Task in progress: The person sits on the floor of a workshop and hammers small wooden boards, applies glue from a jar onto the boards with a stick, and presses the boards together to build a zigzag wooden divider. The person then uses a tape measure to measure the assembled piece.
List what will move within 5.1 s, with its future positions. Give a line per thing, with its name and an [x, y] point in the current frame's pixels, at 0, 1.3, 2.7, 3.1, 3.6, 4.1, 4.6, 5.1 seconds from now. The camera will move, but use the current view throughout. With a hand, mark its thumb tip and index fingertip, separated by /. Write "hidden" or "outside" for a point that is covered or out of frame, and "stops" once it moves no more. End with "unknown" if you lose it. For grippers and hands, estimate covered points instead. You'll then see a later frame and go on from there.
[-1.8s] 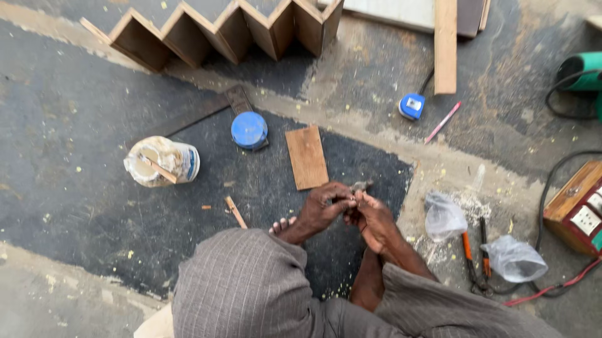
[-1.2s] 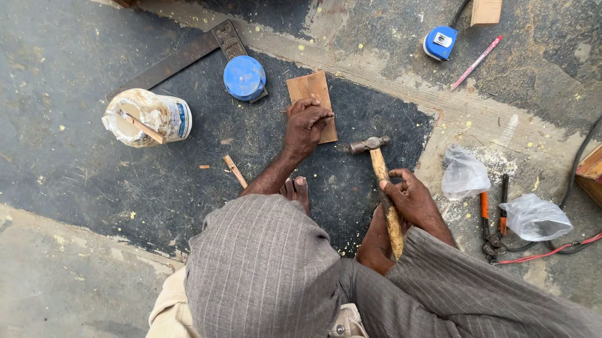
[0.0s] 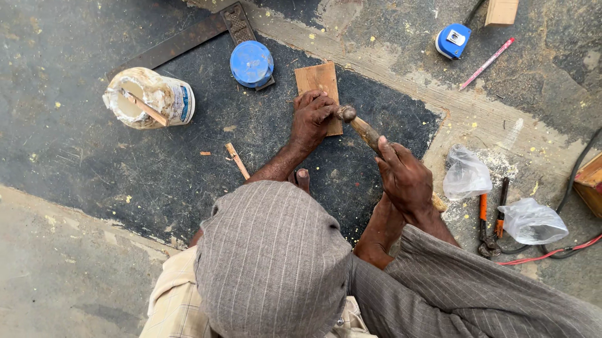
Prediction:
wooden-handled hammer: [379, 145] [382, 156] [384, 158] [385, 157] [385, 156] [392, 144] [388, 141] [385, 147]
left hand: [334, 115]/[338, 110] [338, 106]/[341, 98] [339, 114]/[341, 111] [339, 112]/[340, 109] stops
right hand: [377, 162]/[383, 137] [382, 176]/[391, 151] [380, 174]/[391, 150] [381, 173]/[392, 151] [382, 174]/[393, 150] [388, 162]/[398, 140] [391, 165]/[400, 143] [387, 167]/[395, 143]

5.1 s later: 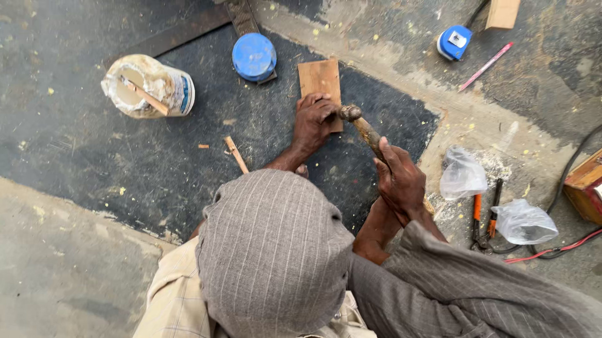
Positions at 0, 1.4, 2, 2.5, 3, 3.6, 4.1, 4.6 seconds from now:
wooden-handled hammer: [376, 145] [378, 175] stops
small rectangular wooden board: [321, 97] [305, 101] [311, 96] [315, 93] [318, 93] [326, 95] [320, 95] [320, 95]
orange-handled pincers: [484, 219] [468, 211] [429, 131] [354, 111] [349, 119] [343, 91] [411, 136] [432, 142]
left hand: [336, 114]/[339, 107] [320, 142]/[312, 102] [332, 137]/[322, 95] [343, 131]/[327, 87] [346, 131]/[331, 88] [348, 133]/[339, 91] [365, 155]/[375, 125] [352, 148]/[364, 131]
right hand: [377, 164]/[385, 141] [459, 216]/[488, 197] [472, 137]/[475, 106] [355, 109]/[366, 73] [345, 118]/[331, 109] [417, 98]/[398, 84] [451, 128]/[456, 109] [485, 132]/[510, 93]

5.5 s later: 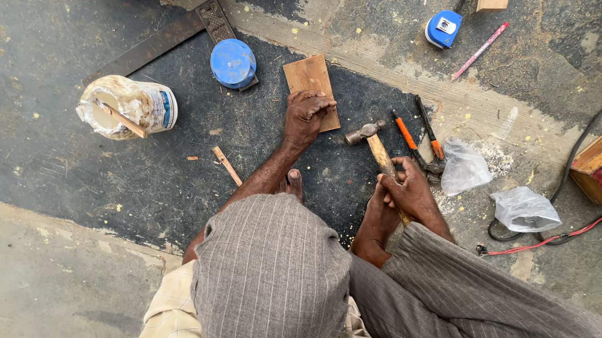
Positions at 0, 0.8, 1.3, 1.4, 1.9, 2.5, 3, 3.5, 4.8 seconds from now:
wooden-handled hammer: [386, 167] [380, 139] [373, 138] [376, 132] [376, 132] [381, 127] [375, 131] [388, 157] [377, 177]
small rectangular wooden board: [311, 94] [311, 93] [313, 93] [314, 92] [316, 90] [317, 89] [317, 90] [318, 89] [366, 119]
left hand: [329, 109]/[332, 105] [334, 112]/[334, 87] [334, 111]/[335, 86] [334, 111]/[335, 85] [339, 107]/[337, 75] [344, 125]/[327, 76] [345, 122]/[329, 74] [334, 111]/[328, 68] [348, 118]/[347, 99]
right hand: [381, 177]/[391, 162] [376, 161]/[386, 137] [374, 155]/[379, 132] [375, 153]/[383, 131] [383, 149]/[385, 129] [381, 147]/[389, 126] [380, 151]/[385, 128] [389, 169]/[397, 149] [389, 141]/[392, 125]

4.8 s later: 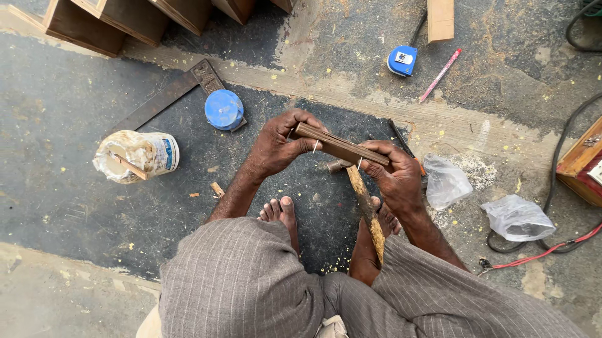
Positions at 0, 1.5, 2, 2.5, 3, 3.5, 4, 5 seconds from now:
small rectangular wooden board: [341, 146] [376, 126] [361, 98] [319, 67] [323, 68] [329, 57] [333, 56] [328, 61]
zigzag wooden divider: [155, 19] hidden [168, 18] [167, 15] [167, 11] [191, 17] [189, 17] [174, 16]
right hand: [363, 163]/[365, 148] [376, 138]/[377, 139] [360, 115]/[366, 120] [322, 86]/[327, 70] [324, 86]/[326, 68] [327, 81]/[329, 74] stops

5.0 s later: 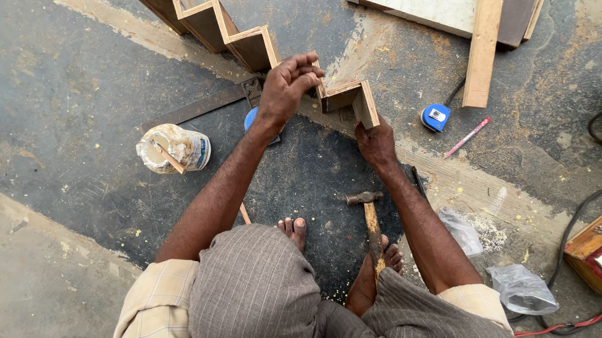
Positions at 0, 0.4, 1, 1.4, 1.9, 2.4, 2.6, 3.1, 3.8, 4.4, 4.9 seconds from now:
small rectangular wooden board: [365, 106] [391, 115] [371, 168] stops
zigzag wooden divider: [254, 49] [254, 49] [254, 49] [240, 41] [314, 15] [566, 305] outside outside outside outside outside
left hand: [312, 74]/[314, 56] [321, 77]/[326, 61] outside outside/[143, 7] [173, 20]/outside [388, 230]/[382, 219] [375, 306]/[389, 293] outside [401, 322]/[386, 325] [394, 334]/outside [400, 324]/[386, 331]
right hand: [362, 125]/[362, 119] [383, 136]/[386, 122] [362, 105]/[378, 98] [313, 102]/[365, 79] [450, 137]/[486, 131] outside outside outside outside outside outside

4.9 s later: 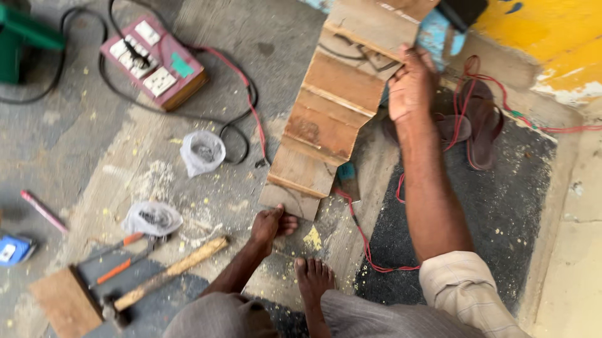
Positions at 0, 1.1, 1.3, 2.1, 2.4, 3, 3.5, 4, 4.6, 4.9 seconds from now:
black phone: [463, 9] outside outside outside outside outside hidden hidden hidden hidden
left hand: [280, 205]/[290, 217] [200, 160]/[207, 132] [226, 126]/[235, 101] outside outside outside outside [193, 70]/[197, 71] outside outside
right hand: [407, 50]/[412, 51] [426, 37]/outside [430, 38]/outside outside outside outside [478, 84]/[469, 83] unknown

